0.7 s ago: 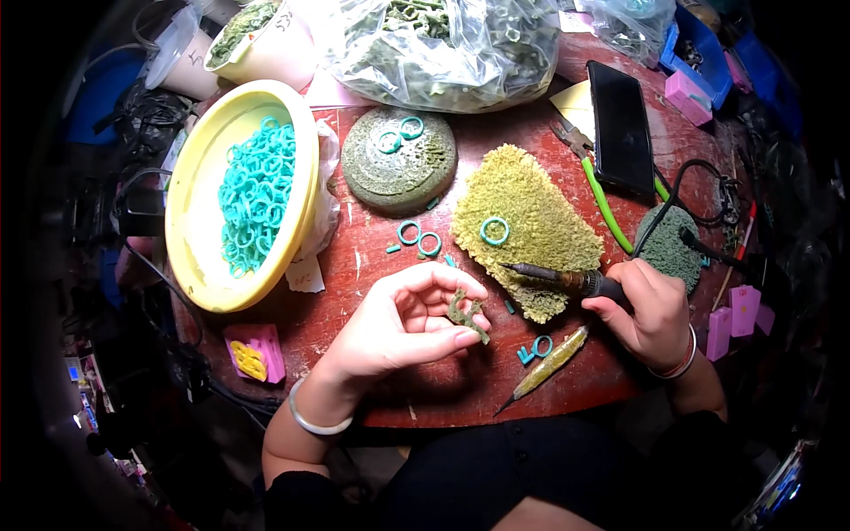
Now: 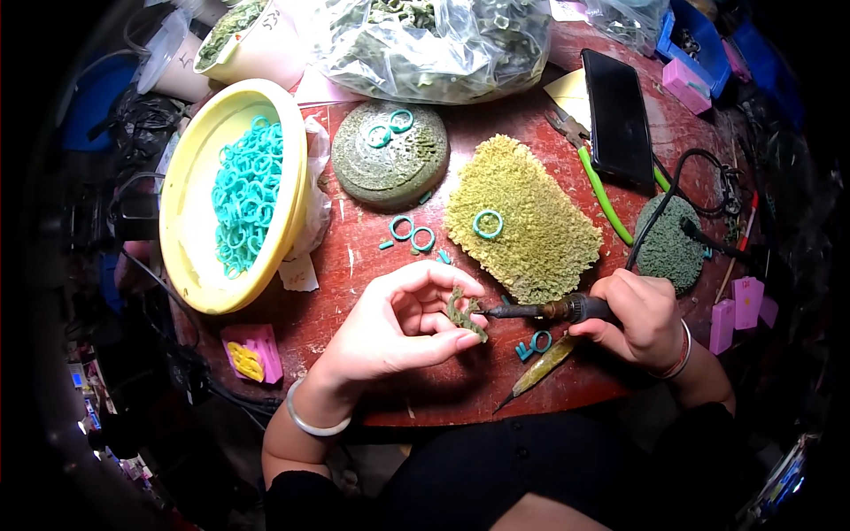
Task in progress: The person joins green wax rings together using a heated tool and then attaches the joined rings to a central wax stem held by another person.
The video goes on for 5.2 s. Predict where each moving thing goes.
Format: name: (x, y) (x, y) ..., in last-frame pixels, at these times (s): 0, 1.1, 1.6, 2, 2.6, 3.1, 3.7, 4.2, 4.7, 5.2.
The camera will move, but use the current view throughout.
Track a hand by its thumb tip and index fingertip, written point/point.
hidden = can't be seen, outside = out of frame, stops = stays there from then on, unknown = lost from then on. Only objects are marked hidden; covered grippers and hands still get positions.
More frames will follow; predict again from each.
black soldering iron: (568, 308) hidden (575, 294) (572, 302) (572, 300) (572, 299) (573, 300) (577, 297) stops
olive green wax piece: (465, 313) (466, 314) (465, 313) (462, 311) (463, 313) (464, 313) (465, 313) (466, 313) (466, 311) (452, 301)
left hand: (464, 344)/(477, 289) (468, 345)/(479, 289) (462, 334)/(481, 280) (459, 329)/(480, 278) (464, 330)/(483, 280) (464, 331)/(484, 279) (465, 332)/(486, 278) (464, 337)/(487, 278) (464, 340)/(488, 274) (430, 296)/(478, 266)

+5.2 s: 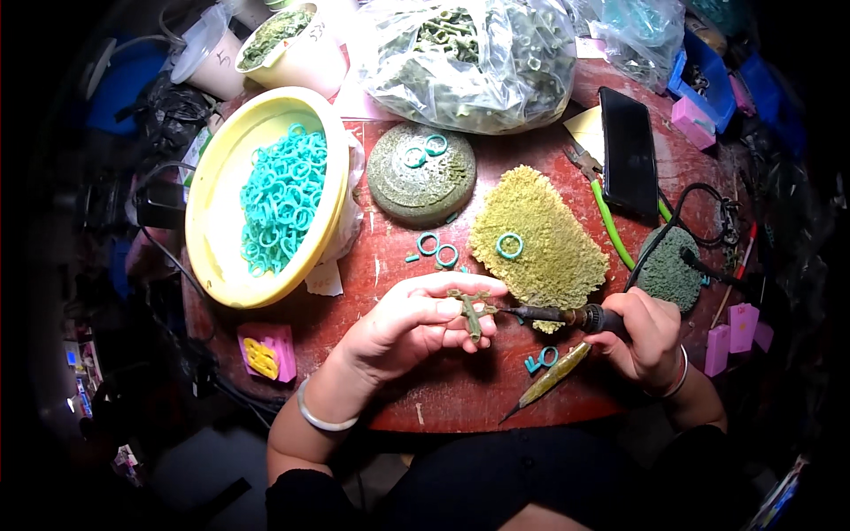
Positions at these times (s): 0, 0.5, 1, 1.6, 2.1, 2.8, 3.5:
black soldering iron: (586, 317) (579, 317) (598, 298) (593, 296) (614, 285) (608, 281) (615, 273)
olive green wax piece: (471, 313) (476, 316) (473, 310) (454, 317) hidden hidden (245, 430)
left hand: (453, 308)/(495, 284) (462, 326)/(496, 296) (466, 320)/(464, 320) (442, 334)/(460, 299) (438, 289)/(455, 305) (408, 272)/(418, 287) (272, 380)/(284, 374)
right hand: (579, 335)/(607, 313) (575, 337)/(601, 315) (588, 323)/(613, 307) (588, 320)/(613, 305) (607, 307)/(626, 296) (607, 299)/(620, 290) (617, 288)/(624, 287)

